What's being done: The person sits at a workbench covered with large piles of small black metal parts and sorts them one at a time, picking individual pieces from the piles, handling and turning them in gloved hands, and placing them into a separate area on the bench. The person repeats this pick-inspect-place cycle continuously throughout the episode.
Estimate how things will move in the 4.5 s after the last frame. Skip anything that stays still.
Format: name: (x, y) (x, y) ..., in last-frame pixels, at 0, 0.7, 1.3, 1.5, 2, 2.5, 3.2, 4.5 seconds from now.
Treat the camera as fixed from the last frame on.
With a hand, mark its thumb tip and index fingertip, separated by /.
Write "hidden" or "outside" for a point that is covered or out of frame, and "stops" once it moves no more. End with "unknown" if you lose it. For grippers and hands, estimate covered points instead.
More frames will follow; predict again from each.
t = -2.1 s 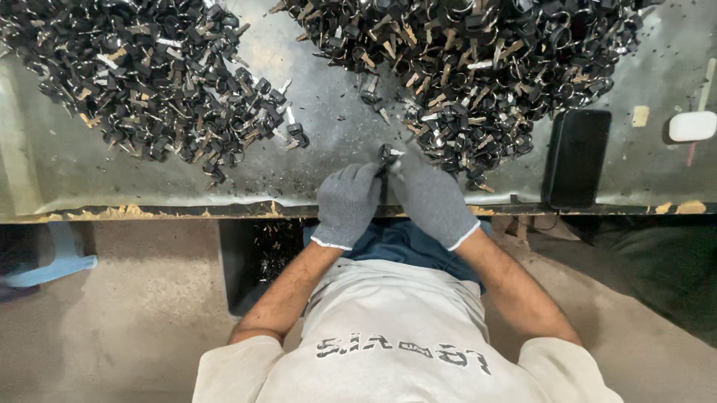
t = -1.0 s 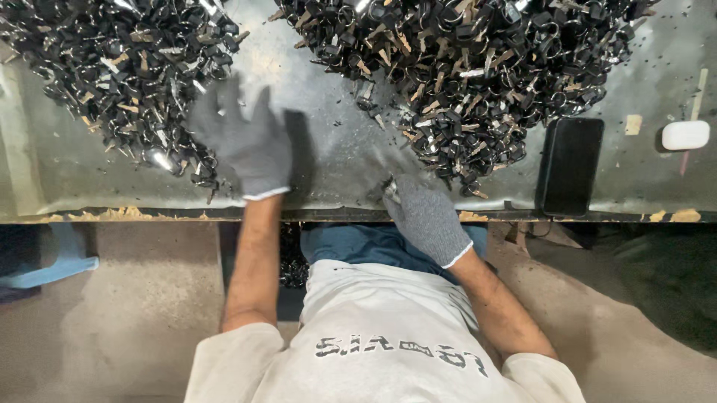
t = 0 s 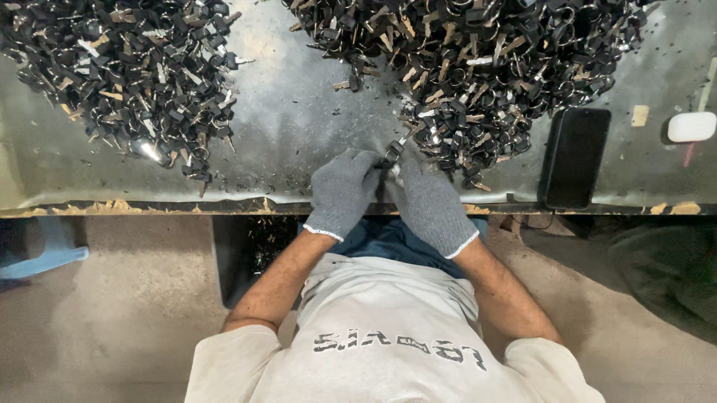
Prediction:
small metal trimming tool: (395, 170) (398, 170) (400, 171) (401, 171) (397, 165) hidden hidden (409, 165)
left hand: (376, 172)/(376, 158) (376, 174)/(376, 166) (379, 166)/(376, 156) (382, 173)/(378, 162) (376, 181)/(381, 162) (375, 177)/(382, 153) (377, 181)/(370, 179) (376, 162)/(376, 146)
right hand: (389, 186)/(403, 147) (395, 180)/(408, 159) (405, 169)/(413, 165) (400, 178)/(412, 171) (401, 176)/(412, 165) (398, 183)/(409, 177) (404, 188)/(412, 183) (404, 178)/(419, 166)

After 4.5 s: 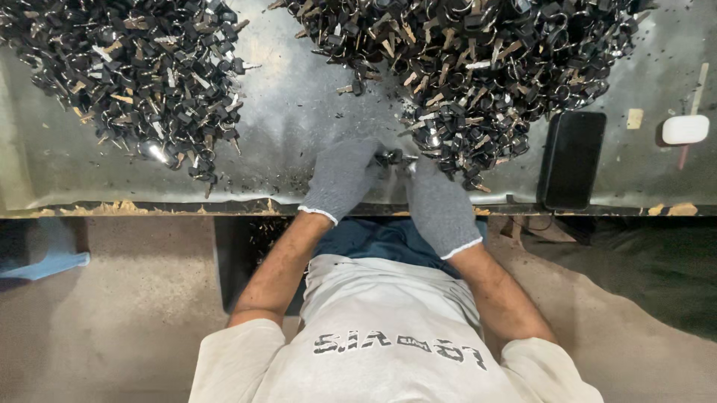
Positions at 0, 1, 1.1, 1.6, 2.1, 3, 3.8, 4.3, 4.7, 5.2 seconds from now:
black-headed keys on a ring: (356, 86) (356, 86) (356, 86) (356, 86) (356, 86) (391, 156) (385, 160) stops
small metal trimming tool: (410, 168) hidden hidden (389, 164) (394, 168) (402, 175) (400, 167) (399, 161) (397, 170) (396, 181)
left hand: (378, 166)/(378, 150) (374, 177)/(373, 165) (376, 177)/(376, 165) (371, 178)/(371, 152) (375, 185)/(369, 184) (385, 150)/(378, 141) (372, 176)/(372, 167) (367, 179)/(371, 164) (368, 180)/(362, 177) (374, 181)/(366, 183)
right hand: (405, 181)/(420, 170) (395, 178)/(403, 173) (398, 178)/(404, 171) (383, 179)/(392, 164) (396, 187)/(405, 182) (398, 187)/(404, 154) (398, 176)/(404, 144) (393, 176)/(404, 145) (394, 189)/(403, 177) (394, 178)/(398, 172)

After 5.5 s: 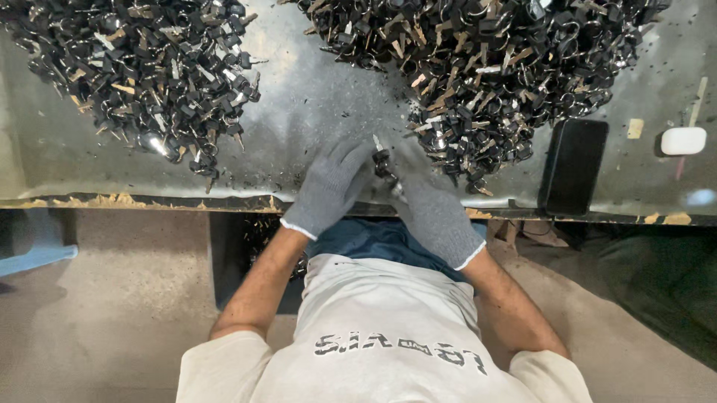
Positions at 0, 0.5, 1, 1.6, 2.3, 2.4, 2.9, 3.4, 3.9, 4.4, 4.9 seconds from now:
black-headed keys on a ring: (383, 163) (392, 157) (393, 156) (389, 155) (387, 152) (387, 157) (390, 165) (327, 138) hidden hidden hidden
black-headed keys on a ring: hidden hidden hidden hidden hidden hidden hidden hidden (412, 153) (388, 154) (385, 151)
small metal trimming tool: (398, 189) (400, 179) hidden hidden (396, 162) (396, 164) (396, 173) (393, 178) (394, 174) stops
left hand: (370, 174)/(374, 146) (379, 173)/(373, 156) (375, 177)/(378, 161) (374, 177)/(376, 163) (372, 177)/(369, 145) (372, 179)/(372, 166) (380, 183)/(374, 183) (345, 157)/(340, 164) (414, 170)/(417, 146) (378, 175)/(378, 165) (373, 174)/(371, 149)
right hand: (394, 198)/(401, 179) (397, 191)/(414, 154) (397, 179)/(402, 170) (400, 173)/(405, 146) (389, 175)/(404, 161) (394, 186)/(407, 176) (390, 190)/(403, 176) (393, 189)/(408, 177) (402, 215)/(410, 193) (395, 184)/(406, 146) (400, 184)/(409, 158)

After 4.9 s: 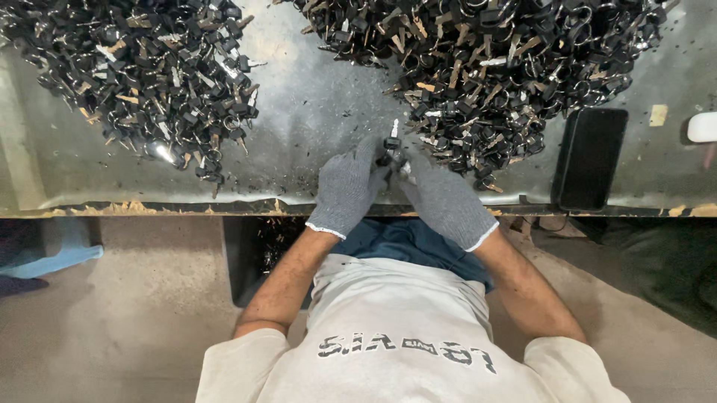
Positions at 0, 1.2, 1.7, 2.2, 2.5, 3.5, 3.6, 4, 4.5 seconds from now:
black-headed keys on a ring: (390, 148) (399, 164) (397, 160) (397, 159) (396, 160) (398, 161) (398, 155) (394, 158) (404, 163)
small metal trimming tool: (404, 169) (405, 173) (402, 173) (399, 173) (397, 172) (396, 170) (396, 170) (396, 170) (395, 182)
left hand: (379, 172)/(375, 147) (377, 177)/(377, 165) (378, 181)/(390, 157) (380, 183)/(390, 164) (383, 179)/(384, 151) (385, 176)/(385, 163) (382, 176)/(381, 155) (378, 180)/(382, 158) (384, 189)/(378, 186)
right hand: (406, 181)/(414, 154) (405, 188)/(416, 160) (395, 182)/(401, 168) (399, 185)/(411, 180) (398, 187)/(411, 169) (407, 181)/(417, 166) (405, 180)/(417, 171) (396, 185)/(407, 174) (404, 191)/(413, 182)

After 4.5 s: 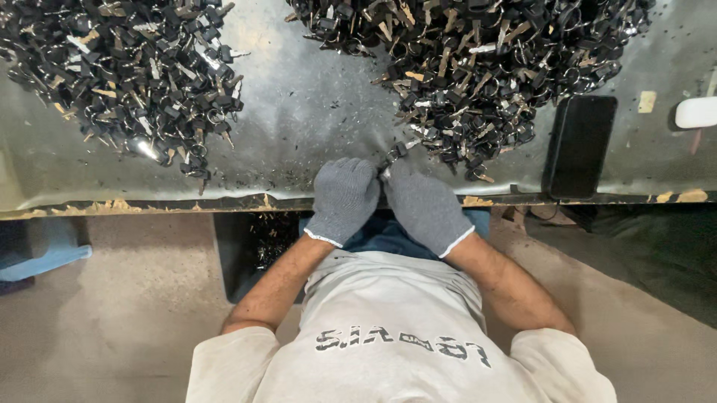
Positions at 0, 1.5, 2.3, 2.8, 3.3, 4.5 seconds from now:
small metal trimming tool: (385, 174) (391, 157) hidden hidden hidden hidden
left hand: (375, 181)/(368, 178) (373, 167)/(373, 154) (375, 163)/(375, 153) (375, 170)/(379, 155) (372, 168)/(381, 147) (375, 172)/(369, 165)
right hand: (394, 183)/(404, 174) (389, 173)/(399, 143) (402, 165)/(406, 139) (399, 166)/(408, 156) (394, 173)/(401, 165) (407, 180)/(411, 166)

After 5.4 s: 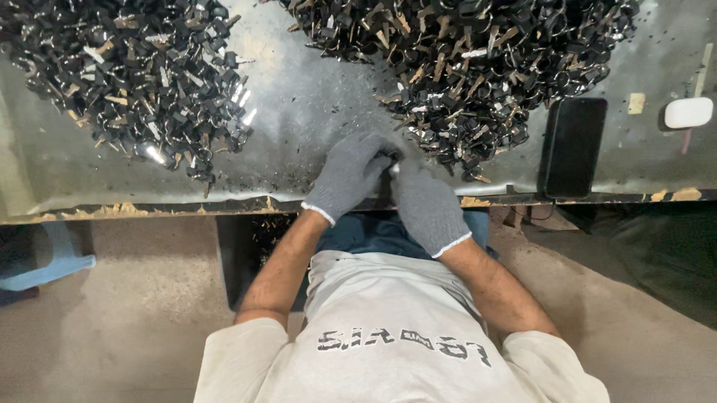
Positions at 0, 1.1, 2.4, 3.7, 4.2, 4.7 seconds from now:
black-headed keys on a ring: (391, 157) (390, 153) (273, 139) hidden hidden hidden
black-headed keys on a ring: hidden hidden hidden (386, 149) (387, 141) (367, 138)
small metal trimming tool: (394, 169) hidden (393, 164) hidden hidden (404, 154)
left hand: (384, 160)/(387, 143) (369, 169)/(376, 144) (340, 142)/(336, 134) (371, 170)/(377, 151) (372, 172)/(381, 149) (369, 163)/(368, 144)
right hand: (396, 184)/(409, 174) (392, 176)/(402, 170) (391, 177)/(401, 139) (401, 168)/(408, 159) (400, 166)/(402, 153) (402, 166)/(408, 145)

